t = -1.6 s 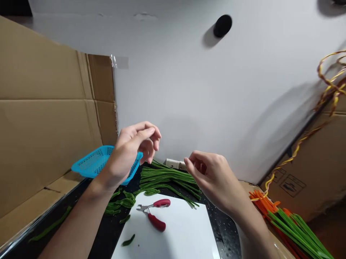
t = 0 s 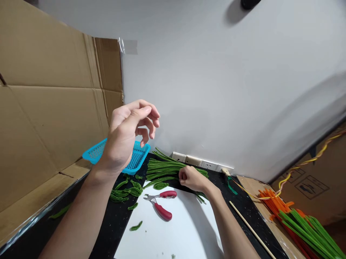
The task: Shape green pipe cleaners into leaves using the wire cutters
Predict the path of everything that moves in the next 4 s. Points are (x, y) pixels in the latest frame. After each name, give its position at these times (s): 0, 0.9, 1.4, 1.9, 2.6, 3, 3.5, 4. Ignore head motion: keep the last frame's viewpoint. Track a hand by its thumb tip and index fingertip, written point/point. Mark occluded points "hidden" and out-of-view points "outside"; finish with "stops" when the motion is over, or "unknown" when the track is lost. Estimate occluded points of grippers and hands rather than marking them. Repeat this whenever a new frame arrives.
green pipe cleaner: (176, 178) (214, 132) (206, 156) (201, 150) (206, 165) (211, 169) (214, 175) (221, 166)
left hand: (153, 109)/(156, 119) (192, 137)/(191, 152) (209, 159)/(205, 177) (212, 156)/(208, 171) (217, 185)/(216, 182) (223, 191)/(219, 185) (225, 182)/(208, 189) (227, 187)/(216, 180)
right hand: (185, 183)/(183, 183) (219, 139)/(219, 136) (209, 139)/(207, 137) (213, 134)/(214, 135) (218, 139)/(211, 142) (220, 140)/(216, 142) (218, 140)/(216, 150) (230, 140)/(224, 142)

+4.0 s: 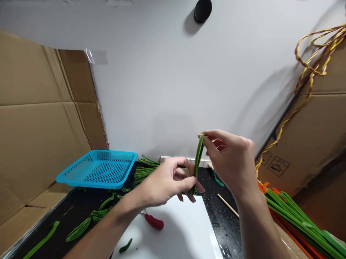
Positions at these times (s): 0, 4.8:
green pipe cleaner: (197, 163) (261, 218)
right hand: (202, 137)/(198, 139) (272, 148)/(244, 171)

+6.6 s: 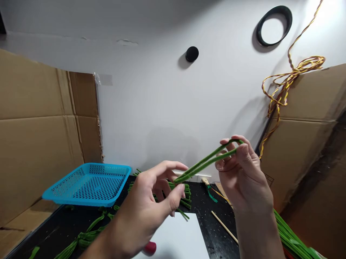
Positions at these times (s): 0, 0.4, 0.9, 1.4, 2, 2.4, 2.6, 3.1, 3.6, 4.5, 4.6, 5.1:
green pipe cleaner: (208, 160) (196, 161) (186, 157) (177, 157) (166, 158) (166, 159) (167, 156) (176, 169) (176, 173) (177, 174) (176, 175) (175, 171)
left hand: (189, 183)/(185, 170) (172, 166)/(174, 164) (159, 161)/(170, 158) (150, 159)/(161, 160) (142, 153)/(149, 155) (142, 150)/(147, 155) (150, 159)/(151, 151) (172, 171)/(181, 171) (174, 172)/(180, 183) (175, 174)/(182, 186) (176, 175)/(182, 189) (179, 178)/(179, 182)
right hand: (236, 143)/(226, 140) (221, 158)/(229, 151) (202, 155)/(212, 154) (192, 160)/(201, 160) (188, 166)/(194, 170) (186, 169)/(192, 167) (189, 165)/(194, 168) (179, 170)/(178, 172) (179, 171)/(177, 176) (179, 170)/(178, 176) (178, 170)/(178, 177) (177, 171)/(176, 173)

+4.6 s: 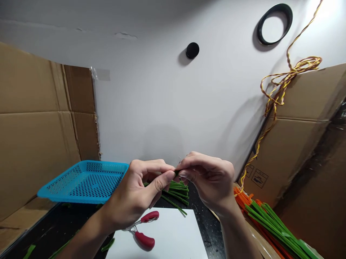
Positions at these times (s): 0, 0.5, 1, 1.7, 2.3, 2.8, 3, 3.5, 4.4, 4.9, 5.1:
green pipe cleaner: (177, 172) (176, 168) (179, 171) (180, 173) (174, 198) (178, 203) (167, 176) (163, 158) (179, 159) (179, 155) (178, 156)
left hand: (177, 172)/(182, 186) (180, 175)/(180, 179) (183, 182)/(181, 182) (181, 173)/(176, 194) (185, 188)/(182, 205) (185, 192)/(176, 192) (168, 164)/(163, 169) (164, 160)/(159, 159) (169, 159)/(167, 167) (169, 153)/(165, 160) (170, 155)/(165, 162)
right hand: (178, 168)/(179, 174) (177, 168)/(176, 170) (179, 169)/(179, 174) (181, 173)/(181, 175) (184, 163)/(181, 162) (177, 163)/(171, 157) (175, 165)/(168, 153) (175, 166)/(164, 165) (167, 160)/(167, 164) (172, 152)/(171, 160) (171, 152)/(170, 161)

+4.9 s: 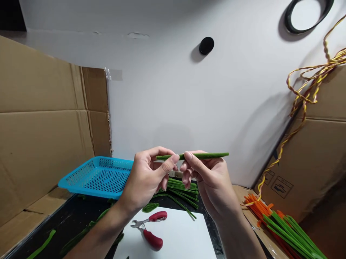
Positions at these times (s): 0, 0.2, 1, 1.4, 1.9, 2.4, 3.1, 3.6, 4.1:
green pipe cleaner: (192, 156) (190, 157) (196, 164) (194, 169) (193, 167) (195, 163) (188, 157) (189, 161) (183, 159)
left hand: (181, 153)/(176, 161) (182, 156)/(177, 163) (185, 164)/(178, 166) (186, 165)/(180, 168) (186, 163)/(178, 165) (188, 164)/(181, 166) (181, 160)/(178, 162) (183, 165)/(174, 162) (181, 161)/(177, 160)
right hand: (185, 153)/(182, 161) (183, 153)/(181, 162) (184, 168)/(186, 162) (180, 172)/(186, 167) (180, 167)/(183, 165) (184, 160)/(189, 169) (183, 155)/(185, 162) (188, 162)/(184, 159) (183, 162)/(182, 167)

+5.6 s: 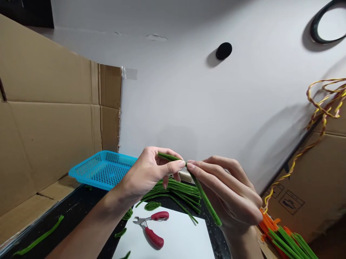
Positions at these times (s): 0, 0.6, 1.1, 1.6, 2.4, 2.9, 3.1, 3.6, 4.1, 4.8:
green pipe cleaner: (188, 165) (190, 172) (180, 156) (186, 168) (178, 172) (182, 170) (190, 162) (192, 158) (200, 161) (205, 167)
left hand: (191, 167)/(187, 169) (188, 171)/(186, 174) (179, 157)/(176, 161) (186, 168)/(187, 172) (178, 173)/(179, 178) (183, 171)/(180, 175) (190, 162)/(183, 166) (190, 161)/(185, 160) (184, 147)/(179, 154) (183, 147)/(181, 154)
right hand: (201, 172)/(189, 166) (192, 167)/(201, 173) (209, 172)/(202, 167) (200, 172)/(191, 169) (180, 169)/(186, 180) (180, 174)/(190, 180) (189, 167)/(198, 177) (195, 158)/(195, 163) (199, 159)/(196, 163) (203, 164)/(200, 168)

